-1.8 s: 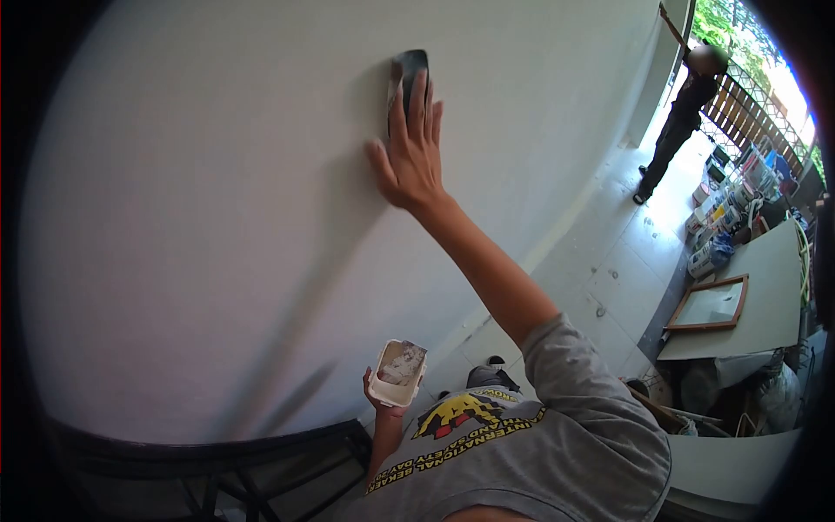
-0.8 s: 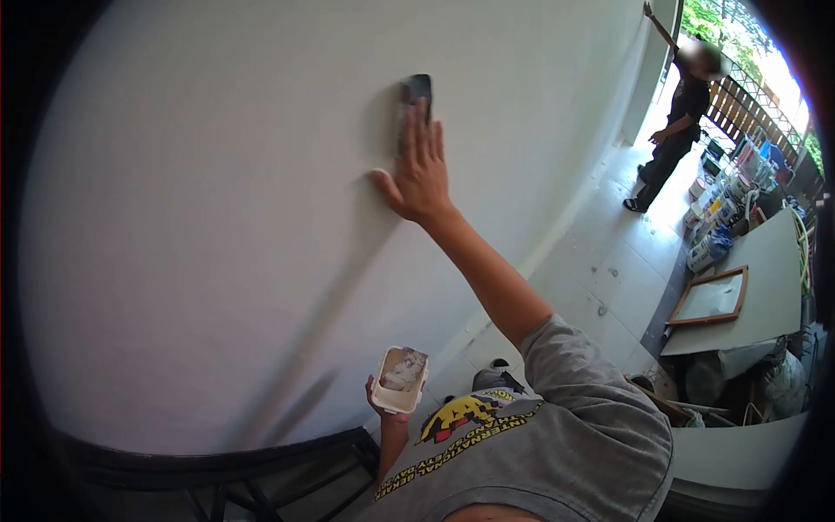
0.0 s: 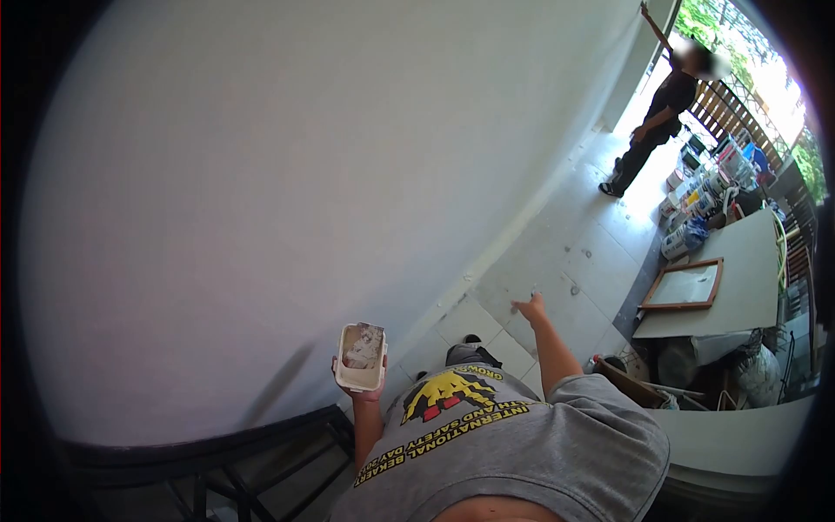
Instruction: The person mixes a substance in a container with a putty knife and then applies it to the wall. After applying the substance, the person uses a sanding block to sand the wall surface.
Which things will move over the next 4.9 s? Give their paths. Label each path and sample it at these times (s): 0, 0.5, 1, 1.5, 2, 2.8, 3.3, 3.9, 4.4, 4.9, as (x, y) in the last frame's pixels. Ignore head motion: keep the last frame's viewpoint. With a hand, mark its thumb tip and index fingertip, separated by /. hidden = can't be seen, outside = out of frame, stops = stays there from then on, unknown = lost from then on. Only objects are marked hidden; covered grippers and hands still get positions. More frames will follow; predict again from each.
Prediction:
gray dusty sanding block: (534, 298) (509, 326) (484, 354) (481, 347) (473, 186) (402, 153) (413, 145) (432, 147) (459, 137) (443, 175)
left hand: (332, 359)/(350, 341) (332, 350)/(356, 336) (334, 342)/(359, 331) (339, 346)/(362, 332) (328, 349)/(356, 327) (329, 357)/(353, 334) (328, 356)/(352, 335) (326, 347)/(353, 330) stops
right hand: (511, 303)/(529, 292) (506, 342)/(510, 341) (487, 356)/(490, 352) (484, 344)/(490, 339) (476, 188)/(476, 186) (396, 159)/(403, 140) (414, 171)/(422, 139) (429, 181)/(440, 139) (447, 171)/(461, 130) (429, 196)/(443, 159)

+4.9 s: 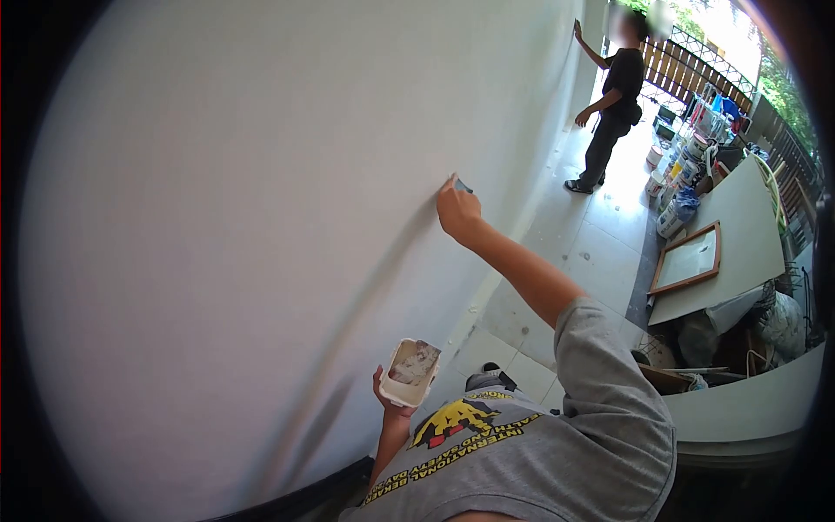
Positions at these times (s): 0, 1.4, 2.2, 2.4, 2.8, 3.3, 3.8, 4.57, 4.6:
gray dusty sanding block: (462, 187) (493, 302) (483, 320) (489, 328) (491, 331) (468, 253) (403, 203) (434, 149) (437, 146)
left hand: (376, 370)/(402, 352) (378, 368)/(402, 352) (388, 362)/(411, 351) (406, 365)/(418, 352) (402, 354)/(423, 345) (386, 375)/(405, 361) (378, 388)/(392, 370) (383, 380)/(402, 362) (383, 380)/(402, 362)
right hand: (453, 208)/(459, 172) (492, 303)/(496, 298) (493, 315)/(490, 319) (500, 325)/(495, 323) (501, 327)/(498, 325) (460, 263)/(469, 244) (385, 236)/(394, 206) (425, 172)/(435, 148) (426, 164)/(436, 141)

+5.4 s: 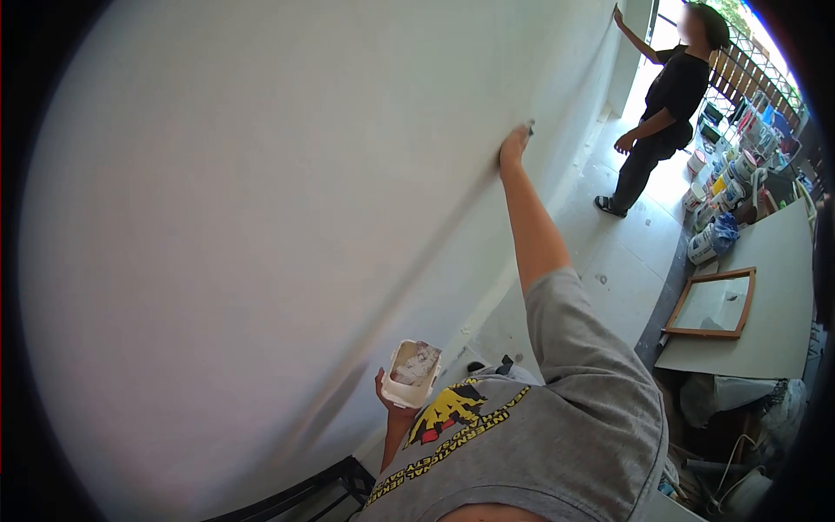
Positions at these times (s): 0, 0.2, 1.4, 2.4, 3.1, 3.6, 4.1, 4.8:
cream plastic putty container: (412, 373) (412, 373) (411, 376) (412, 375) (417, 374) hidden hidden (425, 385)
gray dusty sanding block: (528, 130) (525, 106) (509, 219) (529, 239) (467, 209) (467, 204) (492, 181) (459, 170)
right hand: (510, 124)/(517, 120) (511, 110)/(523, 101) (521, 216)/(517, 216) (530, 229)/(537, 217) (467, 207)/(465, 197) (465, 210)/(456, 193) (480, 192)/(491, 168) (452, 178)/(466, 150)

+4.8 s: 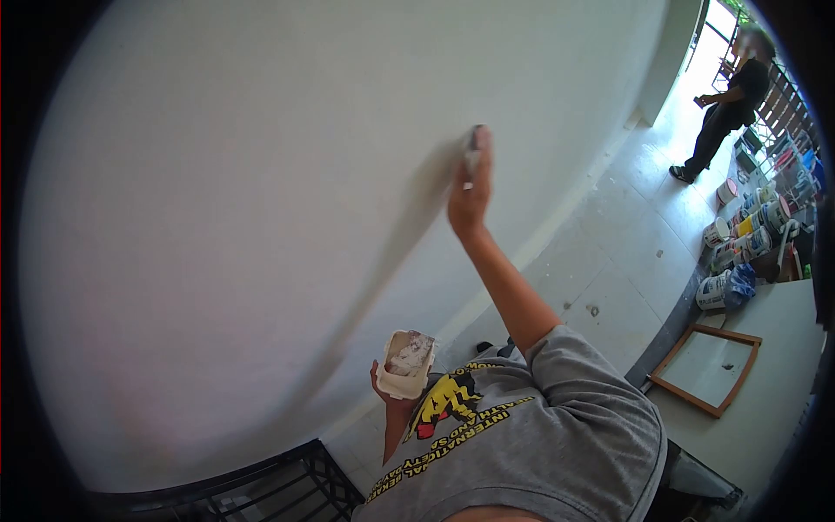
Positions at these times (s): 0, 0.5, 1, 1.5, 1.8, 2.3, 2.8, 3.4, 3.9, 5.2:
gray dusty sanding block: (472, 154) (483, 116) (488, 112) (462, 121) (454, 124) (489, 99) (466, 127) (488, 127) (426, 167) (435, 327)
left hand: (375, 364)/(396, 344) (381, 362)/(397, 338) (365, 358)/(390, 336) (363, 358)/(390, 335) (363, 358)/(392, 335) (364, 362)/(389, 338) (363, 361)/(390, 337) (362, 360)/(390, 335) (364, 362)/(389, 338) (363, 342)/(385, 341)
right hand: (465, 160)/(481, 135) (468, 121)/(492, 100) (465, 124)/(487, 99) (453, 133)/(473, 105) (454, 133)/(465, 100) (467, 120)/(480, 91) (446, 147)/(451, 113) (461, 146)/(478, 116) (431, 189)/(423, 152) (430, 333)/(429, 325)

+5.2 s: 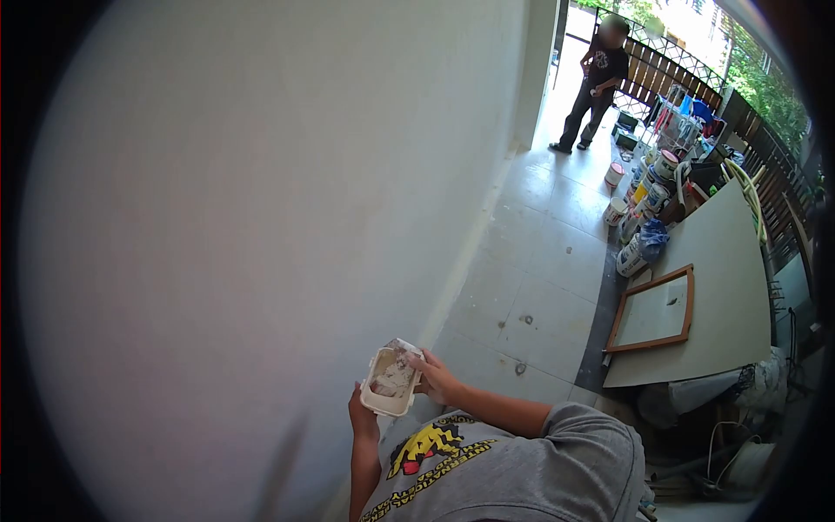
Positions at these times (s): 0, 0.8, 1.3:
left hand: (357, 384)/(373, 379) (349, 489)/(349, 483) (378, 481)/(374, 466)
right hand: (408, 357)/(404, 353) (415, 367)/(418, 362) (409, 364)/(411, 362)

